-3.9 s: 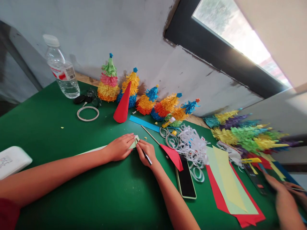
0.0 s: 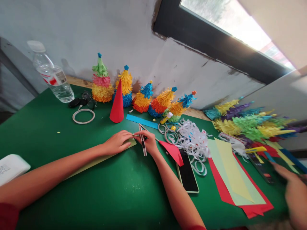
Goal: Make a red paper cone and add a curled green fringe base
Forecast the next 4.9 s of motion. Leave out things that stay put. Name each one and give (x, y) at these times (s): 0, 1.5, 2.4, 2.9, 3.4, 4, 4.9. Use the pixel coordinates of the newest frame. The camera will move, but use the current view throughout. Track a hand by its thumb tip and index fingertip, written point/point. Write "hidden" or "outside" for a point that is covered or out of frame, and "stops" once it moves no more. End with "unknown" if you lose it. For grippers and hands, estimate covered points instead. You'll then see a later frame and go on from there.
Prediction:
silver and black craft knife: (143, 141) (144, 139) (159, 145) (146, 149) (144, 150) (143, 154) (153, 155)
light green paper strip: (102, 158) (105, 154) (104, 149) stops
left hand: (130, 143)/(136, 139) (132, 130)/(131, 133) (134, 153)/(137, 141) (132, 150)/(133, 139) (133, 150)/(133, 138) (132, 150)/(132, 138) (125, 149)/(133, 138)
right hand: (135, 136)/(134, 134) (137, 135)/(138, 135) (154, 135)/(148, 142) (138, 139)/(139, 147) (135, 141)/(136, 147) (136, 145)/(137, 151) (142, 148)/(146, 154)

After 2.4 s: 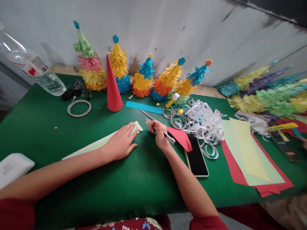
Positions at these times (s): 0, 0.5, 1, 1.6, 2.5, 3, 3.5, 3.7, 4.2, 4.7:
silver and black craft knife: (163, 133) (150, 138) (147, 139) (147, 143) (157, 144) (159, 136) (155, 137) (159, 134) (155, 129) (148, 133)
left hand: (137, 142)/(139, 129) (135, 139)/(135, 128) (135, 139)/(135, 127) (135, 139)/(134, 127) (128, 139)/(135, 127) (134, 128)/(136, 125) (135, 126)/(134, 130) (134, 126)/(133, 132) (134, 136)/(135, 128) (134, 136)/(135, 126)
right hand: (157, 123)/(151, 131) (139, 129)/(142, 136) (137, 130)/(139, 136) (138, 134)/(140, 140) (145, 137)/(149, 143) (155, 132)/(147, 135) (150, 134)/(146, 136) (151, 131)/(151, 130) (151, 120)/(147, 128) (140, 126)/(142, 134)

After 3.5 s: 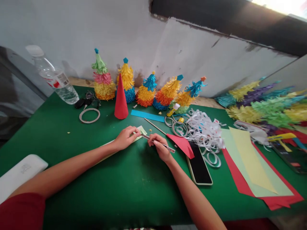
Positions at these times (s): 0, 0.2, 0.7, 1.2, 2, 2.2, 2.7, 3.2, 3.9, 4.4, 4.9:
silver and black craft knife: (159, 143) (162, 140) (158, 135) (152, 139) (151, 144) (152, 147) (153, 151) (155, 151) (153, 133) (152, 136) (149, 140)
left hand: (140, 133)/(139, 137) (139, 133)/(138, 138) (139, 142)/(140, 135) (139, 143)/(139, 133) (139, 142)/(138, 132) (139, 143)/(138, 132) (140, 143)/(138, 132) (135, 141)/(138, 132) (136, 137)/(140, 130) stops
right hand: (154, 141)/(150, 142) (155, 137)/(155, 136) (155, 128)/(151, 134) (145, 132)/(147, 140) (141, 138)/(145, 144) (142, 139)/(146, 146) (144, 144)/(149, 151) (146, 145)/(152, 152) (144, 131)/(148, 130) (151, 133)/(147, 136) (147, 138)/(146, 143)

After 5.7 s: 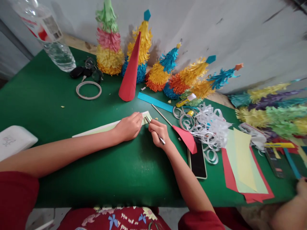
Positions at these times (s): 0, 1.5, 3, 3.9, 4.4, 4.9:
silver and black craft knife: (156, 132) (156, 130) (159, 142) (155, 132) (160, 141) (154, 130)
left hand: (141, 125)/(143, 116) (140, 126)/(142, 121) (139, 126)/(142, 117) (138, 126)/(141, 121) (138, 127)/(141, 121) (140, 127)/(139, 123)
right hand: (152, 130)/(152, 134) (152, 128)/(152, 133) (156, 140)/(157, 145) (150, 131)/(151, 135) (156, 139)/(157, 145) (150, 128)/(150, 133)

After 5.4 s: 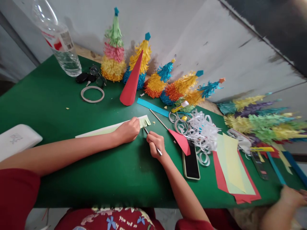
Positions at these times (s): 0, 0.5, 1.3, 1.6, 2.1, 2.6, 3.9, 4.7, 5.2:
silver and black craft knife: (153, 142) (157, 136) (154, 137) (155, 141) (155, 143) (153, 128) (156, 140) (154, 128) (152, 129)
left hand: (138, 130)/(138, 126) (136, 128)/(142, 124) (138, 128)/(141, 121) (138, 128)/(141, 120) (138, 128)/(142, 119) (138, 128)/(140, 122) stops
right hand: (149, 141)/(150, 144) (154, 133)/(154, 139) (150, 135)/(151, 139) (152, 140)/(152, 144) (152, 142)/(152, 146) (149, 127)/(150, 132) (153, 139)/(154, 144) (151, 128)/(151, 133) (148, 127)/(149, 132)

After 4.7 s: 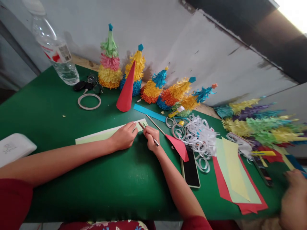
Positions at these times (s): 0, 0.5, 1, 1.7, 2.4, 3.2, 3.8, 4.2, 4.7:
silver and black craft knife: (150, 134) (148, 135) (151, 146) (148, 135) (148, 138) (150, 145) (153, 146) (146, 137) (145, 137)
right hand: (146, 133)/(147, 138) (144, 133)/(145, 138) (147, 145)/(149, 150) (145, 133)/(145, 138) (144, 138)/(145, 142) (147, 145)/(147, 148) (150, 144)/(151, 150) (143, 136)/(143, 140) (143, 136)/(142, 140)

